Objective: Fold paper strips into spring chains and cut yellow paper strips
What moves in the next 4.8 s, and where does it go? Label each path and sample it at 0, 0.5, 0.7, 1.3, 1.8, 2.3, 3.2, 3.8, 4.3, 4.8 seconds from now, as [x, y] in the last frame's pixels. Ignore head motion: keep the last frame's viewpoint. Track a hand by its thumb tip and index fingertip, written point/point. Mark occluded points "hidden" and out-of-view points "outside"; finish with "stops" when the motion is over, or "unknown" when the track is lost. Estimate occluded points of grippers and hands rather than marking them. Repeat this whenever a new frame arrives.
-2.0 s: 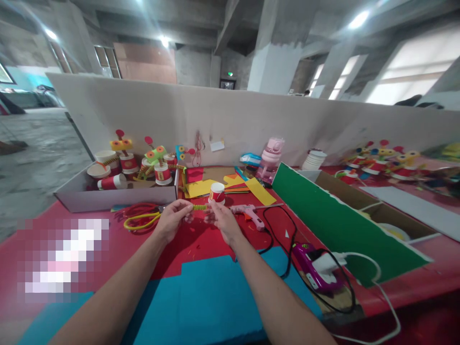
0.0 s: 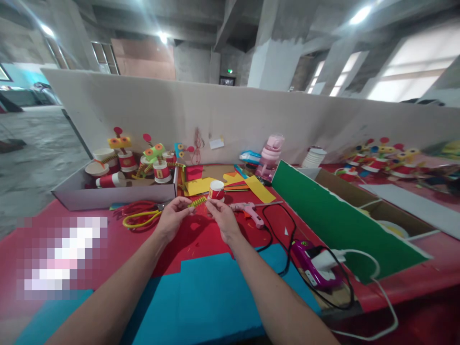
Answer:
yellow-green folded paper spring chain: [199, 201] [206, 211] [204, 213] [207, 217] [206, 215] [195, 211] hidden hidden hidden hidden
long yellow paper sheet: [203, 185] [203, 185] [203, 185] [203, 185] [203, 185] [203, 185] [203, 185] [211, 183] [206, 163] [208, 267]
left hand: [195, 208]/[191, 203] [198, 208]/[197, 202] [197, 208]/[197, 203] [201, 215]/[207, 208] [200, 212]/[205, 206] [199, 213]/[201, 209] [200, 189]/[199, 189] [193, 182]/[194, 185] [187, 150]/[188, 150] [161, 303]/[173, 307]
right hand: [207, 202]/[205, 200] [203, 207]/[207, 205] [200, 210]/[203, 209] [204, 207]/[202, 207] [205, 206]/[204, 207] [202, 207]/[201, 211] [190, 219]/[191, 225] [192, 217]/[191, 223] [209, 206]/[212, 193] [200, 290]/[189, 260]

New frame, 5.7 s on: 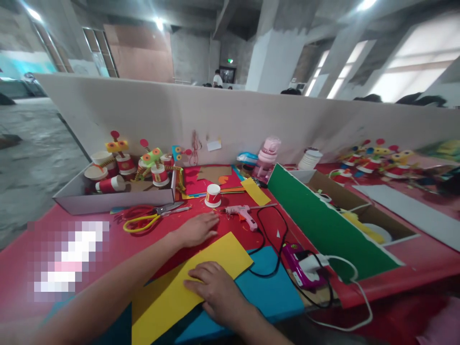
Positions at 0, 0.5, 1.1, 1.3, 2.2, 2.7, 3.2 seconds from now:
long yellow paper sheet: [190, 281] [193, 242] stops
pink hot glue gun: [243, 213] [243, 213] [242, 212] [244, 207] stops
red and white paper cup: [213, 196] [213, 196] [213, 196] [213, 196] [213, 196] [197, 188] [193, 184]
left hand: [217, 235]/[222, 224] [187, 259]/[192, 238] [190, 260]/[196, 243] [190, 258]/[196, 244] [183, 257]/[192, 251] [184, 253]/[192, 248] [182, 258]/[193, 248]
right hand: [199, 301]/[182, 284] [188, 260]/[187, 244] [249, 219]/[249, 218] [248, 215]/[251, 213] [213, 194]/[219, 182] [194, 191]/[198, 175] [192, 204]/[192, 187]

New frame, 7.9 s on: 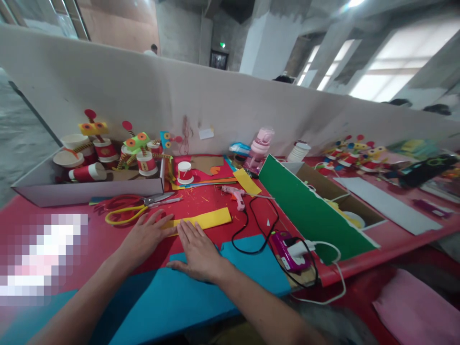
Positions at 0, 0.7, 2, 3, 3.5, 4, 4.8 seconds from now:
long yellow paper sheet: [193, 222] [193, 224] [188, 223] [191, 207] [181, 197] [185, 195] [212, 193]
left hand: [164, 236]/[179, 228] [164, 231]/[181, 227] [159, 233]/[164, 234] [178, 206]/[175, 227] [167, 199]/[164, 220] [167, 200]/[169, 220] [162, 198]/[159, 213]
right hand: [166, 264]/[176, 226] [208, 210]/[214, 198] [191, 207]/[189, 195] [192, 204]/[191, 209] [217, 189]/[217, 202] [189, 205]/[191, 214] [203, 197]/[205, 210]

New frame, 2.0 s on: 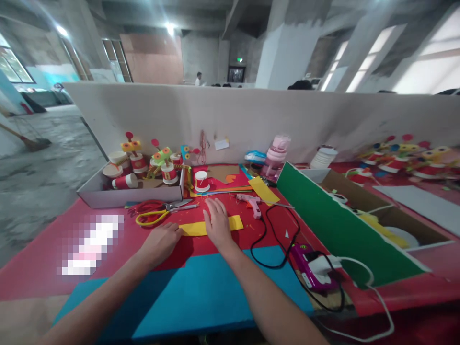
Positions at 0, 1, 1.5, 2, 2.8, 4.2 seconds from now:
long yellow paper sheet: [204, 228] [206, 212] [198, 203] [201, 201] [226, 200] [268, 207]
left hand: [178, 235]/[182, 237] [194, 211]/[192, 230] [186, 204]/[182, 223] [185, 205]/[187, 224] [181, 203]/[179, 217] [231, 221]/[235, 215]
right hand: [206, 212]/[205, 201] [207, 209]/[207, 215] [230, 196]/[231, 209] [204, 211]/[206, 219] [217, 204]/[219, 216] [244, 196]/[236, 204]

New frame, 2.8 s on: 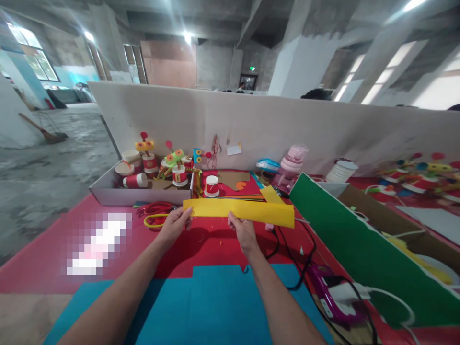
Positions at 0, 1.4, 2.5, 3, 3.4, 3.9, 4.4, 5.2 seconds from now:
long yellow paper sheet: [239, 209] [285, 220] [211, 206] [187, 191] [218, 214] [226, 218] [225, 235] [226, 235]
left hand: [192, 208]/[188, 222] [242, 231]/[246, 225] [195, 208]/[191, 223] [177, 197]/[172, 208] [201, 215]/[197, 231] [189, 220]/[184, 229] [175, 214]/[170, 223] [152, 205]/[153, 207]
right hand: [229, 212]/[230, 225] [260, 206]/[250, 214] [230, 211]/[229, 225] [248, 204]/[245, 214] [223, 215]/[221, 223] [262, 201]/[264, 198] [212, 237]/[215, 235] [212, 236]/[214, 232]

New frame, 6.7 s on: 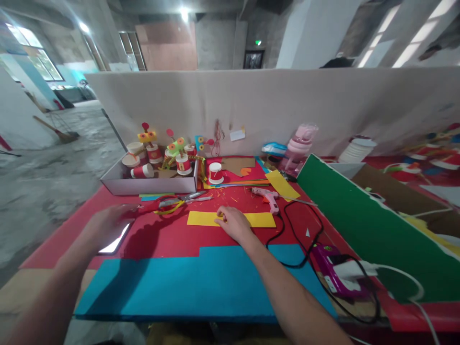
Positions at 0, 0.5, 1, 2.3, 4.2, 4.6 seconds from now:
red utility knife: [152, 207] [163, 216] [164, 218] hidden [178, 229] [182, 228]
left hand: [133, 216]/[137, 209] [142, 222]/[150, 212] [143, 224]/[151, 216] unknown
right hand: [216, 220]/[218, 216] [216, 220]/[218, 216] [216, 221]/[218, 216] [216, 220]/[212, 213] [213, 220]/[206, 215] [225, 220]/[218, 214]

